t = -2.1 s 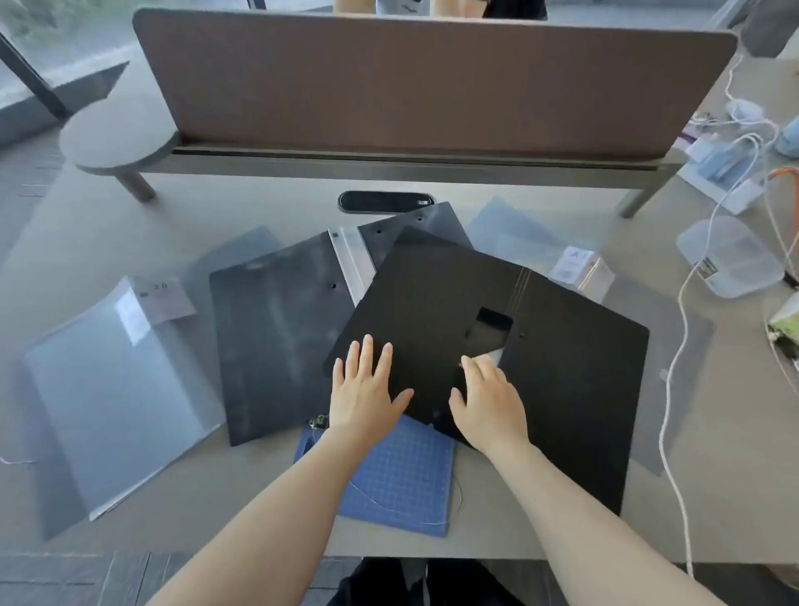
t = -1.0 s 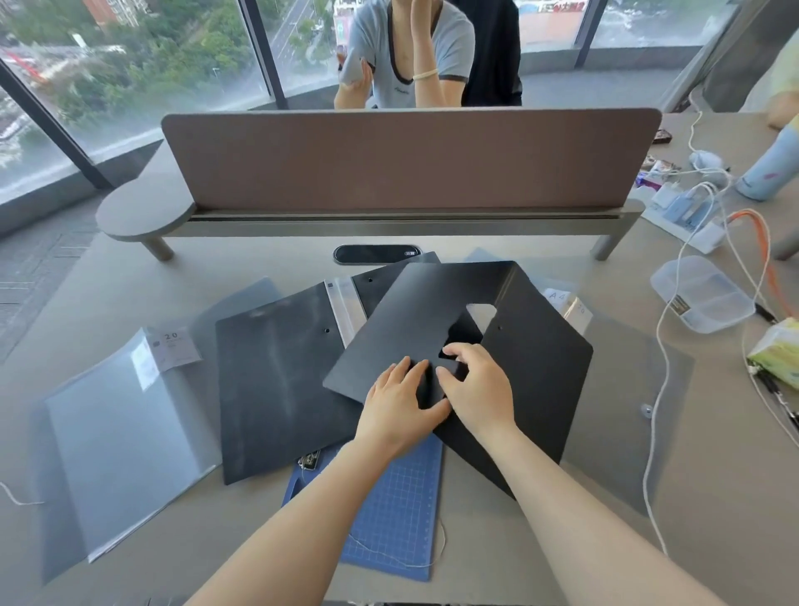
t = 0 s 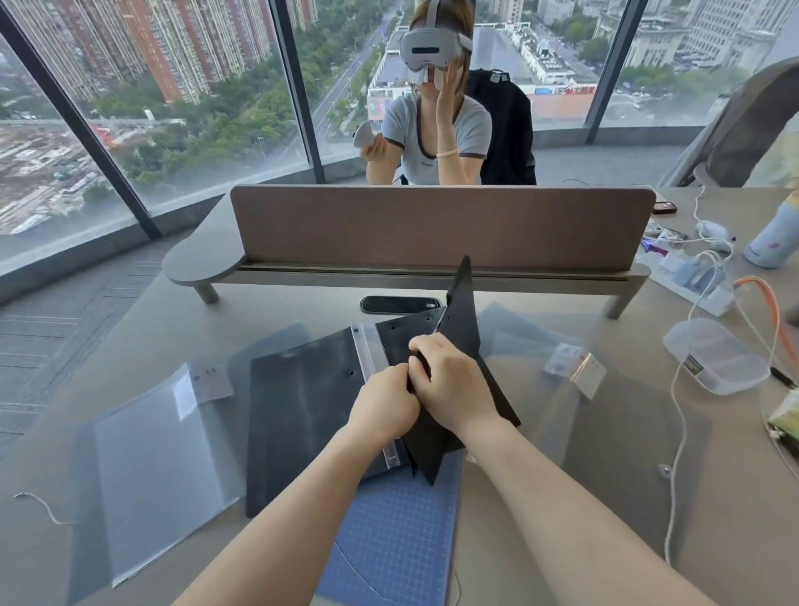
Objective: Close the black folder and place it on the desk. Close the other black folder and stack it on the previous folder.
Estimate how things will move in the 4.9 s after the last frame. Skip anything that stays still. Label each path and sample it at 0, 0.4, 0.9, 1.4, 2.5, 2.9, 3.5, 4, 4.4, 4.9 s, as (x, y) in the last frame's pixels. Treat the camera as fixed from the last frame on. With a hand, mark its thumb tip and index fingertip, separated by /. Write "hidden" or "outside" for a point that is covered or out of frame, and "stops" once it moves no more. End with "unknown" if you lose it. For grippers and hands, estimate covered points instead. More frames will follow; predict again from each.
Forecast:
plain black folder: (456, 369) (421, 363) (439, 425) (475, 477) (490, 496) stops
black folder with gray spine label: (343, 394) (343, 394) (343, 394) (343, 394) (343, 394) (343, 394) (380, 350) (366, 341) (355, 338) (342, 349)
left hand: (405, 390)/(413, 396) (371, 391)/(378, 383) (387, 486)/(390, 468) (408, 478)/(404, 487) (421, 467)/(416, 479) (402, 436)/(391, 413) (394, 408)/(372, 378) (385, 402)/(360, 376) (366, 399)/(335, 379) (353, 400)/(317, 386)
right hand: (415, 359)/(410, 350) (467, 383)/(483, 364) (498, 425)/(497, 425) (546, 477)/(542, 491) (565, 456)/(568, 473) (498, 401)/(497, 381) (472, 377)/(483, 357) (469, 364)/(469, 360) (459, 352)/(457, 346) (445, 356)/(442, 350)

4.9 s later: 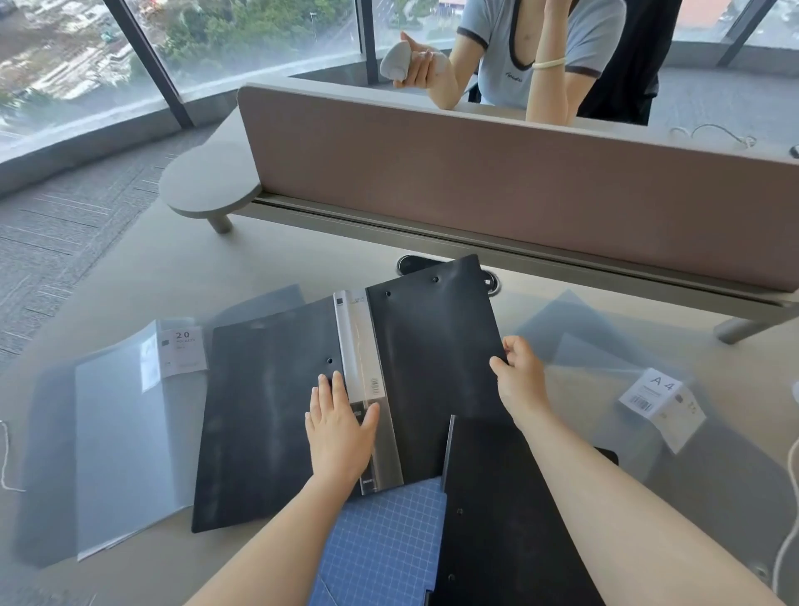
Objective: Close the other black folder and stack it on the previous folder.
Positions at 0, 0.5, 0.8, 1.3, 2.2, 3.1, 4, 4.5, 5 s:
plain black folder: (512, 525) (512, 525) (512, 525) (512, 525) (512, 525) (512, 525) outside outside outside
black folder with gray spine label: (362, 390) (334, 355) (346, 302) (420, 289) (514, 463) (526, 582) (493, 546) (405, 517) (394, 516)
left hand: (372, 398)/(332, 370) (340, 374)/(289, 350) (318, 351)/(254, 331) (349, 334)/(327, 306) (460, 456)/(443, 437) (476, 562)/(444, 518) (427, 501)/(418, 486) (349, 479)/(344, 471) (336, 476)/(333, 478)
right hand: (495, 362)/(493, 353) (484, 317)/(479, 305) (495, 291)/(495, 281) (530, 302)/(540, 284) (603, 467)/(625, 439) (614, 597)/(610, 577) (589, 555)/(580, 541) (490, 521)/(486, 515) (470, 521)/(472, 522)

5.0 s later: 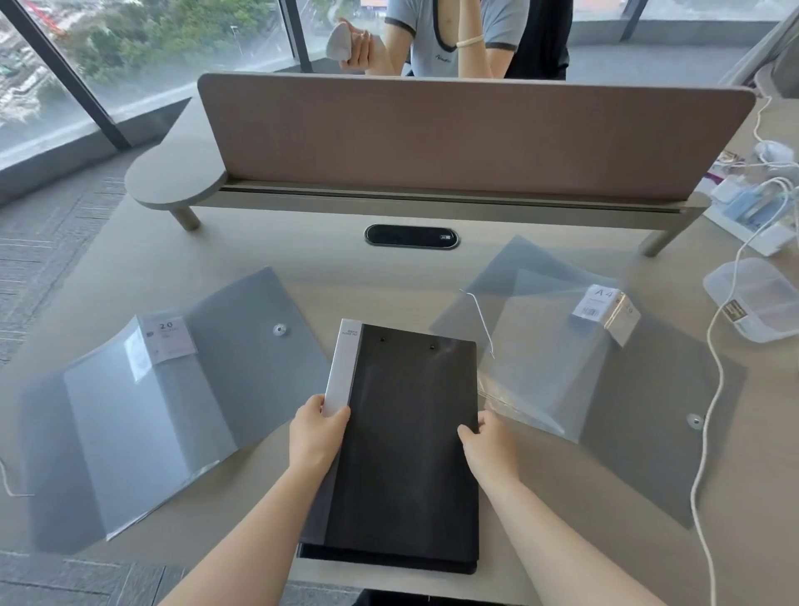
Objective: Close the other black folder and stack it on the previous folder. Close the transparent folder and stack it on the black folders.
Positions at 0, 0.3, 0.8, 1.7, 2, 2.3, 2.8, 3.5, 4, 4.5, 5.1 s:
black folder with gray spine label: (399, 437) (397, 439) (409, 413) stops
transparent string-tie folder: (589, 372) (589, 372) (589, 372) (589, 372) (590, 364) (589, 364) (605, 352) (652, 315) (564, 257) (462, 328) (410, 422)
left hand: (343, 411)/(340, 415) (345, 410)/(333, 410) (405, 374)/(397, 353) (597, 368)/(569, 326) (597, 361)/(570, 323) (596, 363)/(569, 323) (616, 341)/(587, 300) (637, 289)/(638, 296) (541, 227)/(532, 256) (408, 269)/(414, 274) (368, 363)/(368, 360)
right hand: (464, 428)/(466, 430) (458, 425)/(478, 431) (494, 400)/(498, 407) (640, 316)/(651, 288) (630, 302)/(640, 280) (629, 294)/(626, 283) (654, 265)/(650, 268) (693, 203)/(699, 208) (617, 232)/(647, 192) (536, 302)/(532, 305) (480, 407)/(474, 405)

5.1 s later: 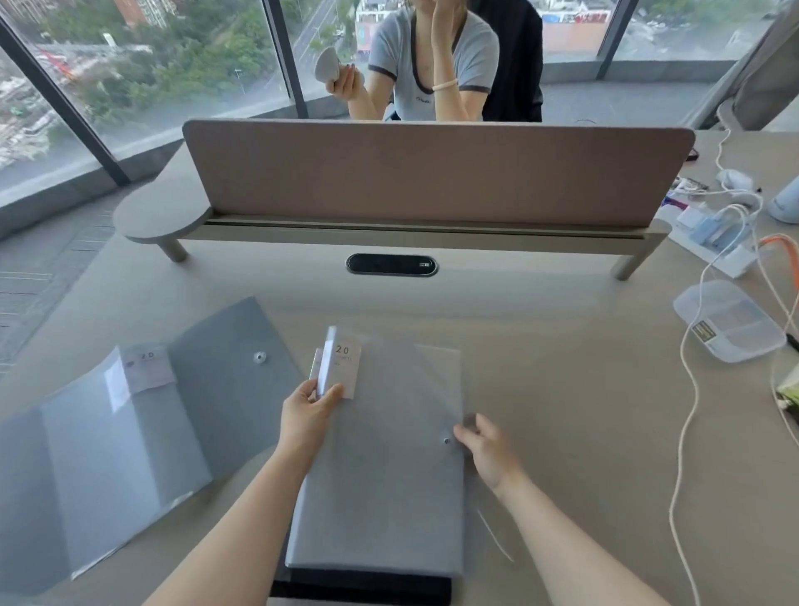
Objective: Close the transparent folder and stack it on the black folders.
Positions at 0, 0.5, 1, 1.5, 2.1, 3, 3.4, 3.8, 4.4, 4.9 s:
black folder with gray spine label: (368, 585) (368, 585) (368, 585) (368, 585) (368, 585) (368, 585) (368, 585) (368, 585) (335, 590) (346, 599)
transparent string-tie folder: (385, 450) (376, 456) (374, 460) (376, 459) (377, 460) (375, 457) (379, 458) (376, 459) (367, 467) (365, 474)
left hand: (341, 390)/(341, 387) (331, 402)/(319, 392) (417, 462)/(411, 411) (424, 478)/(417, 414) (424, 478)/(419, 413) (423, 479)/(407, 407) (423, 479)/(407, 408) (383, 438)/(364, 393) (320, 434)/(295, 459) (317, 440)/(304, 440)
right hand: (453, 433)/(448, 431) (432, 450)/(439, 447) (430, 444)/(444, 450) (468, 495)/(464, 498) (448, 433)/(445, 442) (453, 454)/(455, 468) (430, 426)/(436, 437) (463, 424)/(467, 417) (451, 449)/(442, 447) (453, 466)/(452, 469)

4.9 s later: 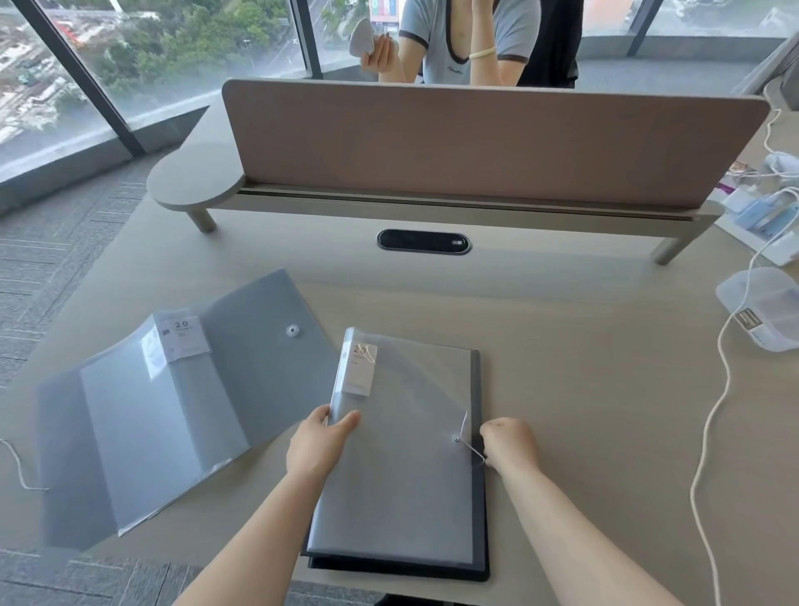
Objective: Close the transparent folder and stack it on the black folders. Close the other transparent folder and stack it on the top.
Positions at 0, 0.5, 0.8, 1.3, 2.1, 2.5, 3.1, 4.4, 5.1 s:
black folder with gray spine label: (397, 565) (453, 541) (472, 531) (395, 349) stops
transparent string-tie folder: (403, 447) (451, 429) (469, 421) (464, 394) stops
transparent string-tie folder: (181, 397) (181, 397) (181, 397) (181, 397) (186, 397) (181, 398) (186, 391) (249, 348) (258, 410)
left hand: (355, 412)/(340, 412) (407, 394)/(383, 389) (425, 389)/(398, 384) (367, 381)/(348, 370) (272, 426)/(249, 400) (275, 428)/(251, 399) (268, 415)/(245, 397) (218, 412)/(206, 406) (220, 458)/(219, 462)
right hand: (491, 442)/(492, 445) (540, 429)/(535, 434) (552, 422)/(547, 428) (474, 364)/(460, 356) (318, 385)/(333, 354) (333, 368)/(341, 361) (322, 351)/(309, 350) (356, 349)/(346, 326) (345, 404)/(329, 394)

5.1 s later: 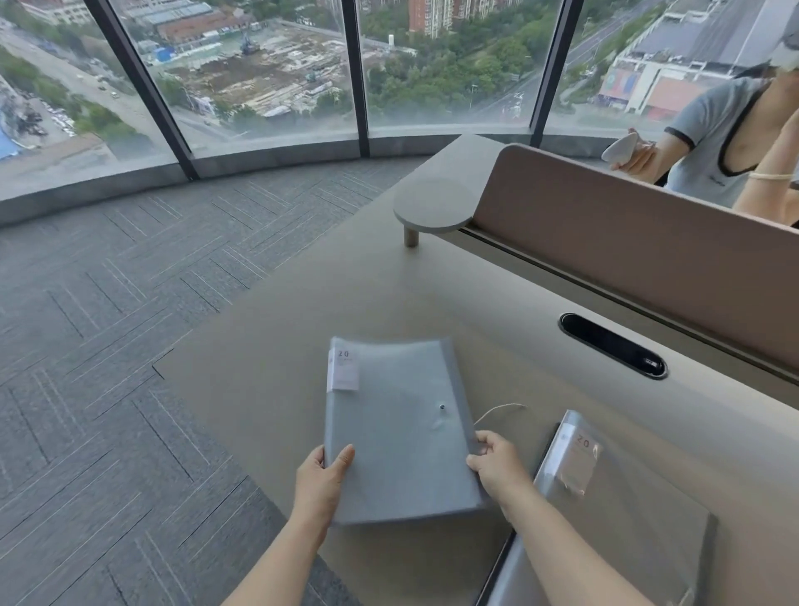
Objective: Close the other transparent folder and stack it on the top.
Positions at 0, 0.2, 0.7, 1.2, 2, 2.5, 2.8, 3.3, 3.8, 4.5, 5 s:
transparent string-tie folder: (399, 427) (392, 427) (386, 420) (386, 418) (381, 415) (378, 413) (380, 413) (380, 410) (383, 417) (374, 431) (437, 396)
left hand: (354, 451)/(350, 452) (352, 452)/(346, 458) (362, 452)/(332, 411) (427, 462)/(416, 406) (426, 458)/(399, 398) (427, 457)/(398, 397) (426, 456)/(399, 396) (425, 458)/(398, 399) (363, 425)/(325, 387) (330, 417)/(320, 424) (378, 364)/(374, 365)
right hand: (474, 468)/(461, 449) (464, 470)/(457, 453) (456, 447)/(466, 410) (486, 429)/(484, 427) (426, 397)/(416, 393) (444, 429)/(437, 422) (463, 411)/(454, 401) (420, 392)/(415, 390) (466, 418)/(455, 421) (442, 441)/(445, 437) (514, 406)/(516, 415)

